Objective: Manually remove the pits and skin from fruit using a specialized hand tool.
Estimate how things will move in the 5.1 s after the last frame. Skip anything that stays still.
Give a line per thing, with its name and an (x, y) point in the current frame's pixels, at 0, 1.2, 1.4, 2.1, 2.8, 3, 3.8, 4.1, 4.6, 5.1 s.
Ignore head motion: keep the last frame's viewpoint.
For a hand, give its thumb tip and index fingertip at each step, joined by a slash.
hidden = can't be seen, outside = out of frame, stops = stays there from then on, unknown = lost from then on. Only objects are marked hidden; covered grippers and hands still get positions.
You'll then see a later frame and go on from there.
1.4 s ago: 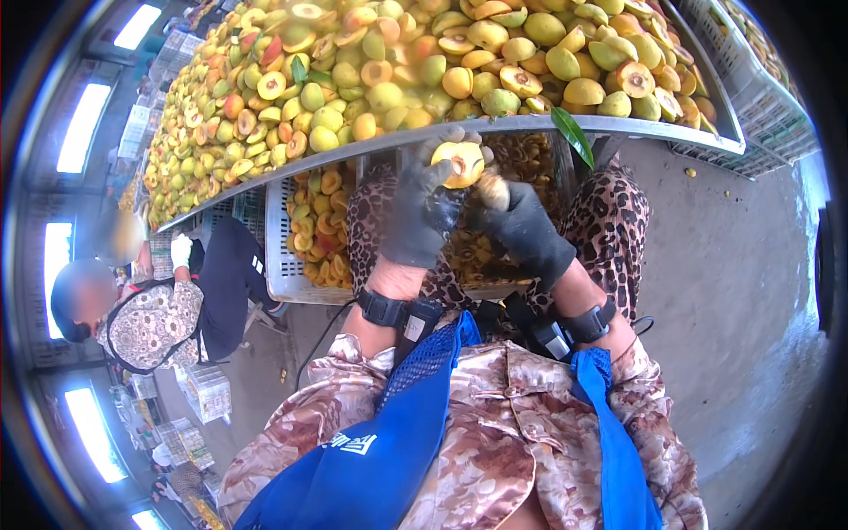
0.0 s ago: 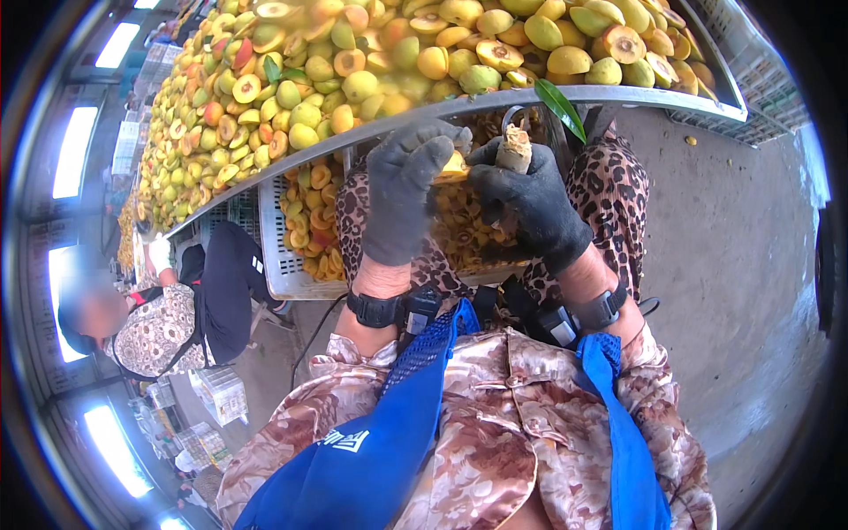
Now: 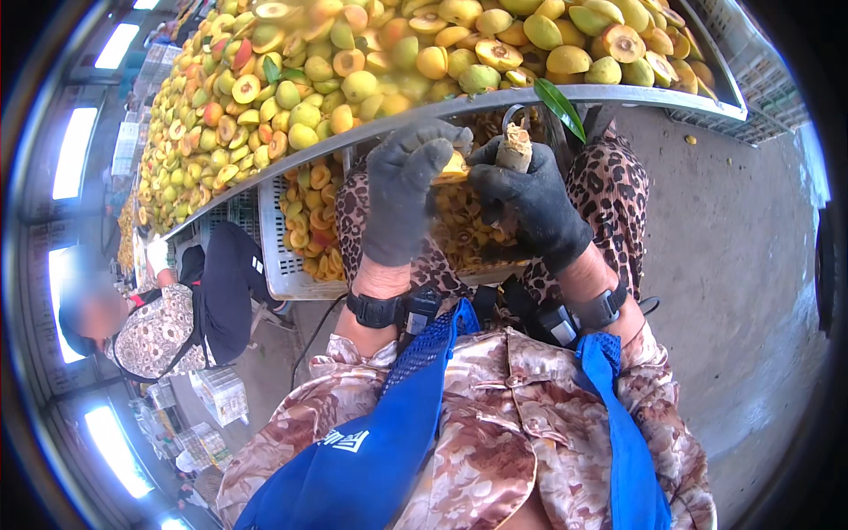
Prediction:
wooden-handled loop pitting tool: (514, 150) (464, 190) (463, 193) (463, 218) (458, 203) (480, 173) (534, 148) (501, 143) (494, 157) (486, 196)
yellow peach half: (450, 167) (446, 162) (454, 164) (458, 197) hidden hidden hidden hidden hidden hidden
pale yellow peach half: hidden hidden hidden hidden hidden hidden (477, 7) (475, 89) (486, 121) (486, 165)
left hand: (446, 142)/(465, 141) (411, 127)/(455, 141) (417, 121)/(455, 147) (456, 146)/(471, 169) (267, 135)/(282, 125) (398, 48)/(390, 35) (486, 33)/(485, 12) (449, 76)/(475, 63) (442, 88)/(488, 93) (457, 92)/(500, 142)
right hand: (476, 175)/(472, 170) (432, 212)/(432, 202) (434, 220)/(429, 205) (437, 255)/(416, 215) (443, 250)/(433, 242) (454, 215)/(451, 212) (487, 165)/(480, 159) (471, 165)/(469, 160) (462, 167)/(462, 170) (451, 232)/(436, 194)

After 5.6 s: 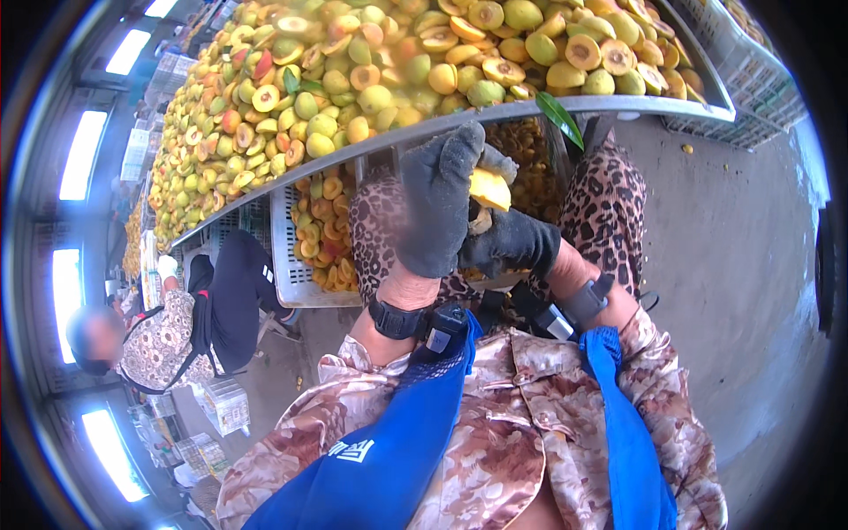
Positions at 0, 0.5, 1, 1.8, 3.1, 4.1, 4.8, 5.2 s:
wooden-handled loop pitting tool: (480, 220) (455, 235) (472, 213) (487, 151) (474, 164) (477, 173) stops
pale yellow peach half: (489, 189) (461, 219) (316, 207) hidden hidden hidden hidden hidden
left hand: (481, 132)/(502, 161) (446, 149)/(471, 198) (273, 188)/(301, 173) (450, 87)/(436, 76) (454, 127)/(466, 119) (425, 115)/(456, 125) (424, 105)/(466, 124) (432, 109)/(465, 130)
right hand: (452, 264)/(429, 231) (453, 269)/(437, 249) (448, 244)/(453, 239) (478, 162)/(478, 168) (468, 169)/(464, 165) (464, 188)/(478, 167) (458, 195)/(470, 152) (463, 192)/(472, 167)

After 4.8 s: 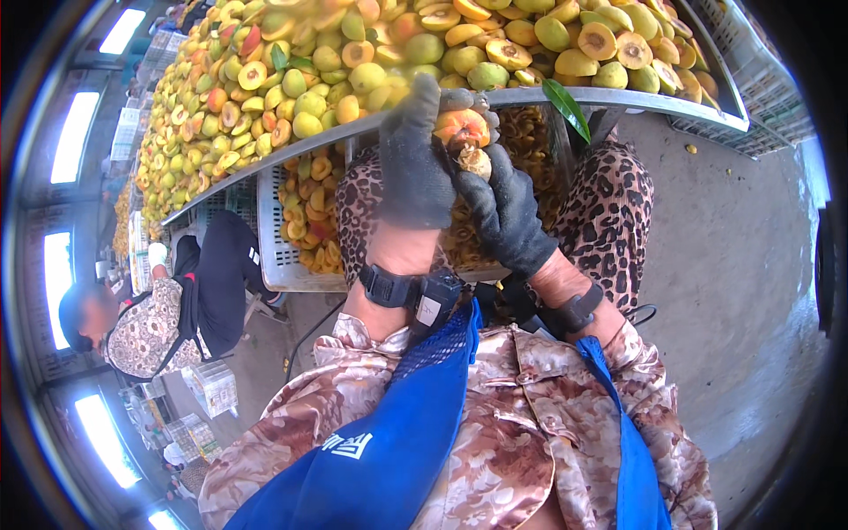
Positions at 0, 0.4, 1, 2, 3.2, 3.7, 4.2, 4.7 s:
wooden-handled loop pitting tool: (474, 162) (475, 162) (468, 168) (465, 170) (509, 127) (502, 142) (504, 164) (483, 184)
orange-yellow peach half: hidden hidden hidden hidden (496, 92) (497, 106) (517, 134) (512, 131)
left hand: (421, 82)/(468, 105) (430, 87)/(466, 111) (434, 84)/(473, 123) (285, 148)/(297, 144) (488, 76)/(500, 70) (461, 64)/(501, 80) (501, 99)/(520, 116) (486, 74)/(513, 112)
right hand: (455, 182)/(470, 135) (460, 178)/(471, 151) (475, 176)/(457, 202) (469, 186)/(454, 206) (498, 136)/(491, 136) (490, 152)/(479, 148) (497, 164)/(476, 169) (499, 165)/(475, 163)

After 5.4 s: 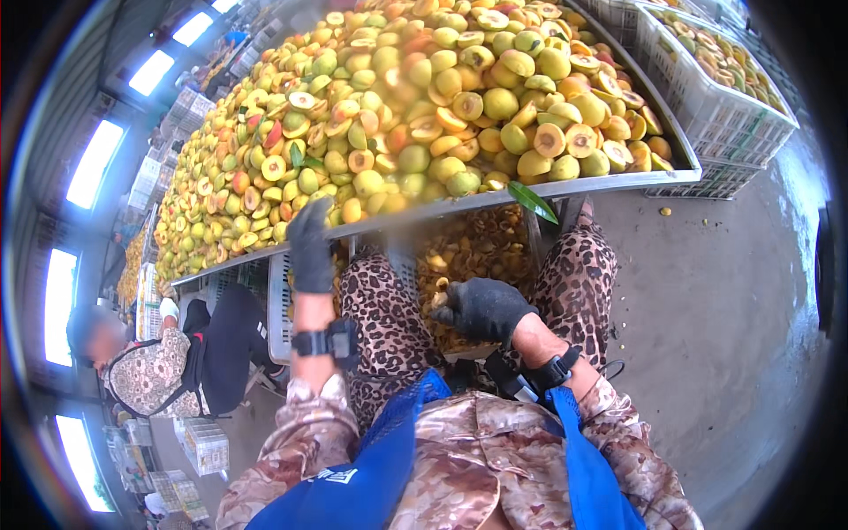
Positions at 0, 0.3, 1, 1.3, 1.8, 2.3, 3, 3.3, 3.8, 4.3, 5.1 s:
wooden-handled loop pitting tool: (439, 299) (445, 304) (462, 234) (468, 235) (460, 247) (449, 301) (490, 233) (477, 232) (470, 240) (469, 247) (446, 301)
orange blushed peach half: hidden hidden (442, 202) (453, 214) (456, 223) (309, 261) hidden hidden hidden hidden hidden
green-yellow peach half: hidden hidden (478, 162) (478, 162) (478, 162) (478, 162) (467, 156) (469, 197) (456, 220) (465, 224) (307, 258)
left hand: (326, 206)/(331, 199) (444, 118)/(433, 125) (447, 209)/(445, 189) (421, 196)/(453, 190) (429, 192)/(465, 206) (291, 227)/(300, 222) (462, 169)/(474, 151) (459, 196)/(469, 179) (447, 204)/(459, 199) (446, 193)/(473, 213) (289, 229)/(305, 232)
right hand: (437, 313)/(455, 311) (446, 312)/(464, 307) (449, 244)/(455, 245) (453, 242)/(451, 232) (452, 254)/(443, 248) (437, 309)/(451, 303) (472, 243)/(480, 247) (463, 242)/(466, 235) (456, 247)/(455, 249) (461, 258)/(445, 262) (431, 311)/(450, 300)

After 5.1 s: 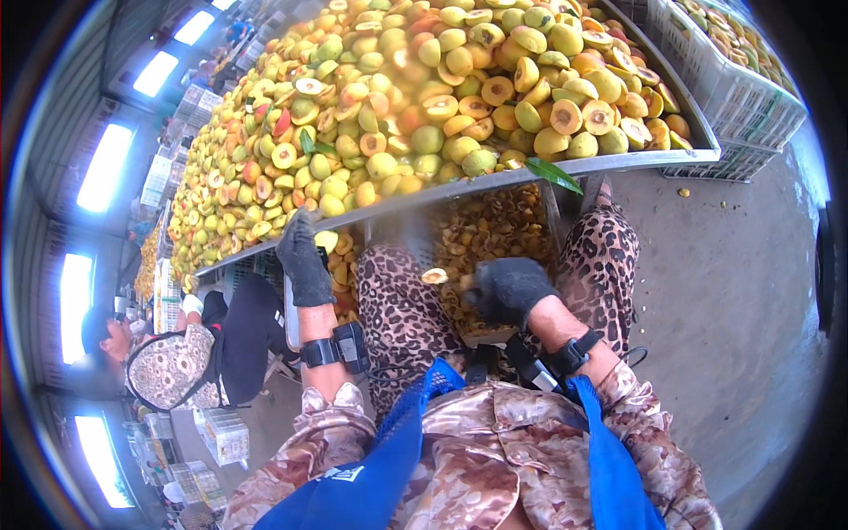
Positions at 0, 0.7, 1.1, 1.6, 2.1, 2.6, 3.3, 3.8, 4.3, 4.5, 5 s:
wooden-handled loop pitting tool: (468, 282) (483, 227) (502, 208) (511, 215) (506, 216) (505, 222) (486, 232) (481, 237) (485, 236) (482, 233) (489, 246)
large yellow peach half: hidden (459, 98) (487, 171) (497, 187) (495, 191) (497, 197) (465, 204) (460, 213) (471, 211) (470, 206) (489, 218)
left hand: (305, 213)/(322, 215) (464, 99)/(451, 79) (477, 165)/(482, 149) (506, 195)/(495, 162) (508, 198)/(496, 170) (475, 178)/(485, 171) (428, 181)/(473, 174) (418, 182)/(464, 190) (428, 178)/(472, 189) (437, 171)/(476, 185) (478, 183)/(495, 198)
right hand: (453, 292)/(472, 281) (473, 237)/(490, 241) (488, 215)/(487, 216) (492, 220)/(492, 219) (489, 223)/(487, 214) (484, 230)/(485, 216) (478, 237)/(466, 248) (463, 245)/(472, 240) (471, 243)/(469, 243) (471, 245)/(467, 244) (478, 252)/(474, 258)

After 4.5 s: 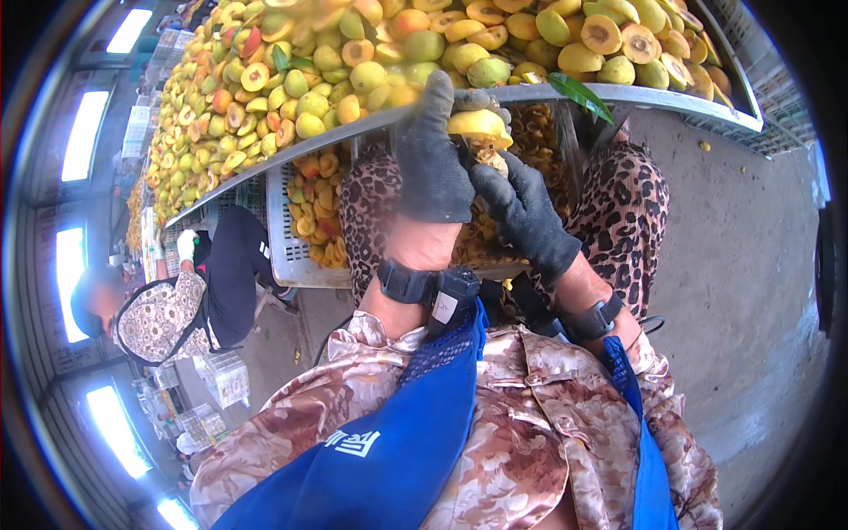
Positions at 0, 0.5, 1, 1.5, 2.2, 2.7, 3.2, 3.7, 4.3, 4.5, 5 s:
wooden-handled loop pitting tool: (492, 162) (500, 178) (483, 197) (470, 212) (517, 165) (501, 158) (506, 162) (489, 175) stops
large yellow peach half: (480, 129) (504, 147) (493, 168) hidden hidden hidden hidden hidden hidden hidden hidden
small orange-yellow peach half: hidden hidden hidden hidden (481, 38) (483, 131) (494, 132) (458, 142) (461, 149) (465, 151) (485, 152)
left hand: (437, 84)/(487, 103) (493, 102)/(512, 121) (498, 112)/(501, 147) (349, 92)/(346, 80) (487, 26)/(500, 15) (458, 99)/(500, 102) (457, 83)/(506, 103) (421, 102)/(470, 120) (418, 109)/(468, 129) (422, 113)/(472, 130) (445, 106)/(488, 128)
right hand: (477, 175)/(472, 172) (486, 185)/(480, 190) (472, 203)/(457, 215) (474, 232)/(490, 225) (507, 179)/(520, 180) (484, 167)/(474, 167) (492, 170)/(477, 175) (477, 186)/(476, 189) (469, 185)/(460, 194) (471, 189)/(462, 197) (479, 191)/(459, 199)

